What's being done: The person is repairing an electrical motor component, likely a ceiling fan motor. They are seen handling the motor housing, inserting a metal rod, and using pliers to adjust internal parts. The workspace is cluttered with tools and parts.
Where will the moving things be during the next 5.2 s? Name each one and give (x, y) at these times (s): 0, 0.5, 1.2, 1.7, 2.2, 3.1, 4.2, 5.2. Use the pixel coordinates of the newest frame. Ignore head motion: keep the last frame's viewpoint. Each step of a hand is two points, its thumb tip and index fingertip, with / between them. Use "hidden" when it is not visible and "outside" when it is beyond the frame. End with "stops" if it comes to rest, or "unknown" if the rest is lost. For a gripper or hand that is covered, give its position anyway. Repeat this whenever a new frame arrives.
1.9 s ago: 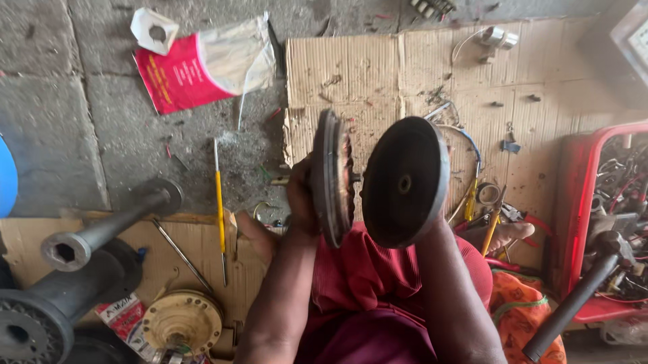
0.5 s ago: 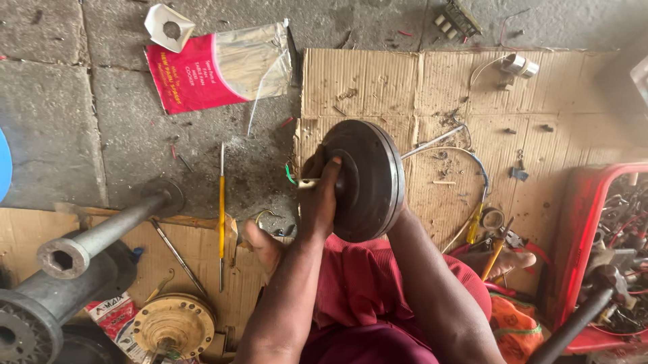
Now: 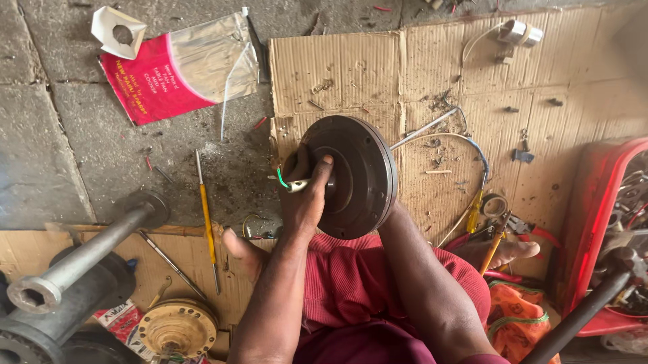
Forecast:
brown fan motor housing with copper stator and shaft: (346, 177) (354, 168) (358, 167) (361, 165) (358, 167) (359, 166) (352, 176) (355, 176)
thin silvery white strip: (423, 128) (423, 128) (423, 128) (423, 128) (423, 128) (423, 128) (413, 113) (432, 102)
curved white wire with blue sleeve: (476, 148) (476, 148) (476, 148) (476, 148) (476, 148) (476, 148) (455, 133) (479, 117)
left hand: (328, 159)/(304, 146) (362, 164)/(316, 141) (305, 151)/(303, 142) (311, 142)/(309, 141) (305, 152)/(303, 162) (310, 146)/(307, 154) (303, 170)/(301, 163) (303, 166)/(298, 160)
right hand: (363, 147)/(341, 142) (414, 151)/(384, 150) (412, 172)/(406, 166) (406, 181)/(408, 164) (407, 180)/(407, 171) (400, 190)/(406, 169) (404, 119)/(401, 115) (406, 174)/(407, 164)

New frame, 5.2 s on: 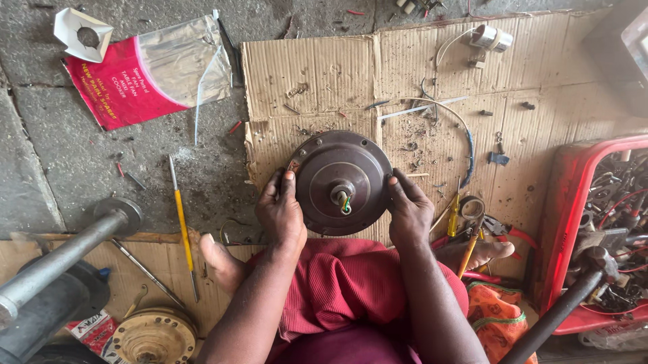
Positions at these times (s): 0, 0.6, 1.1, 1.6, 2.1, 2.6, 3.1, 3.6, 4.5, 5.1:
left hand: (288, 173)/(283, 166) (287, 175)/(283, 166) (282, 173)/(289, 172) (302, 152)/(301, 151) (305, 151)/(302, 147) (306, 151)/(303, 147) (305, 152)/(304, 146) (306, 152)/(300, 145) (303, 151)/(298, 143) (304, 154)/(296, 148)

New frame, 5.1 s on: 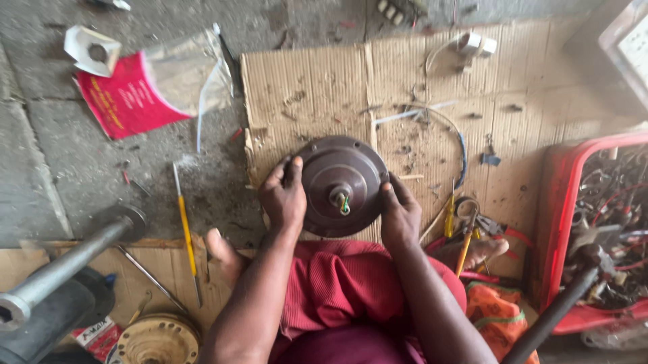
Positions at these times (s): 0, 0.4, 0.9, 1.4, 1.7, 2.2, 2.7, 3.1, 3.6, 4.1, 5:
brown fan motor housing with copper stator and shaft: (339, 186) (337, 185) (326, 178) (327, 153) (340, 164) (342, 178) (336, 189) (337, 178) (333, 177) (335, 172) (338, 169)
left hand: (297, 159)/(290, 153) (312, 174)/(283, 172) (316, 162)/(287, 162) (315, 149)/(298, 137) (314, 165)/(294, 168) (329, 160)/(289, 161) (322, 174)/(286, 166) (311, 184)/(291, 166) (317, 164)/(297, 159) (288, 154)/(282, 148) (325, 162)/(299, 147)
right hand: (387, 185)/(387, 172) (361, 174)/(372, 163) (350, 164)/(364, 160) (334, 150)/(353, 130) (357, 132)/(393, 102) (379, 170)/(372, 186) (370, 186)/(360, 196) (362, 188)/(375, 175) (362, 168)/(369, 163) (387, 156)/(384, 143) (359, 164)/(374, 161)

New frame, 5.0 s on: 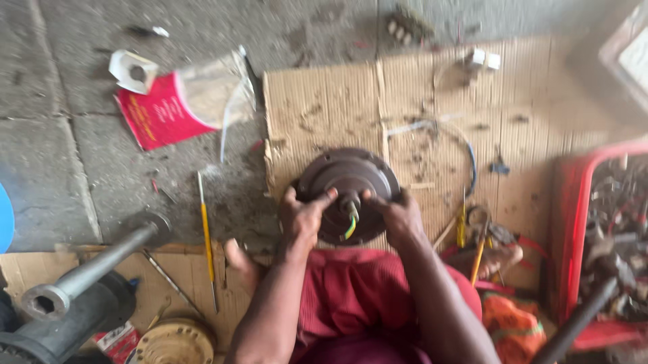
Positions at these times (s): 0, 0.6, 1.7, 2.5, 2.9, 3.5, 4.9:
brown fan motor housing with copper stator and shaft: (347, 196) (346, 192) (346, 199) (355, 194) (347, 211) (348, 221) (348, 231)
left hand: (335, 189)/(311, 177) (335, 185)/(312, 177) (334, 185)/(307, 180) (345, 183)/(323, 179) (331, 189)/(318, 191) (325, 201)/(328, 201) (331, 217)/(324, 206)
right hand: (367, 191)/(380, 188) (371, 189)/(380, 192) (366, 193)/(376, 191) (369, 194)/(387, 190) (368, 197)/(380, 205) (367, 204)/(368, 221) (393, 244)/(387, 208)

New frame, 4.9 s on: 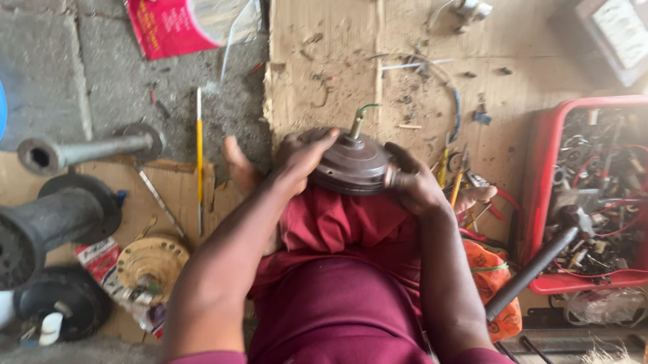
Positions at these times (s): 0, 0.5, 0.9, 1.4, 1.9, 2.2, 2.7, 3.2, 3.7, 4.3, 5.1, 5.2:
brown fan motor housing with copper stator and shaft: (347, 161) (353, 119) (356, 122) (365, 121) (369, 110) (368, 113) (366, 89) (392, 37) stops
round dark motor end cover: hidden (352, 137) (353, 145) (363, 140) (366, 130) (365, 136) (361, 136) (356, 145) (343, 142) (386, 133) (378, 188) (379, 187)
left hand: (334, 138)/(327, 136) (325, 119)/(321, 124) (321, 123)/(319, 120) (328, 124)/(320, 116) (335, 115)/(334, 104) (336, 122)/(330, 109) (334, 128)/(313, 111) (329, 152)/(311, 120) (332, 148)/(329, 135) (313, 140)/(293, 121) (309, 155)/(293, 136) (311, 161)/(295, 142)
right hand: (390, 169)/(386, 144) (406, 130)/(395, 128) (424, 138)/(396, 128) (419, 133)/(393, 119) (418, 127)/(399, 115) (431, 128)/(400, 110) (423, 132)/(402, 110) (392, 150)/(391, 126) (375, 166)/(372, 143) (399, 145)/(391, 143) (405, 212)/(398, 197) (403, 214)/(396, 197)

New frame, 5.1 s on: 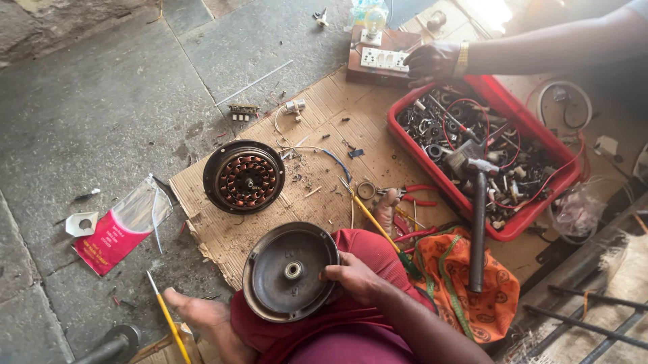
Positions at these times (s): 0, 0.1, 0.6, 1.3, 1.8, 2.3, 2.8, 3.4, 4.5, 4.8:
round dark motor end cover: (292, 271) (294, 270) (286, 279) (265, 284) (259, 282) (254, 276) (236, 268) (246, 257) (237, 271) (229, 270)
hammer with dark handle: (479, 223) (479, 223) (479, 223) (469, 223) (511, 227) (509, 221) (509, 221) (509, 221) (509, 221) (501, 190)
wide paintbrush: (467, 154) (467, 154) (467, 154) (467, 154) (467, 154) (467, 154) (467, 154) (467, 154) (528, 176) (529, 181)
left hand: (224, 284)/(213, 279) (228, 287)/(216, 283) (255, 300)/(245, 294) (253, 307)/(250, 295) (247, 308)/(243, 294) (241, 298)/(247, 290) (227, 285)/(233, 285) (236, 283)/(242, 283) (232, 287)/(240, 292) (227, 285)/(238, 288)
right hand: (323, 273)/(315, 266) (325, 275)/(315, 267) (325, 283)/(314, 270) (454, 237)/(474, 238) (513, 261)/(523, 251) (427, 279)/(435, 263) (431, 279)/(440, 270) (429, 270)/(438, 265) (537, 187)/(547, 179) (498, 211)/(511, 203)

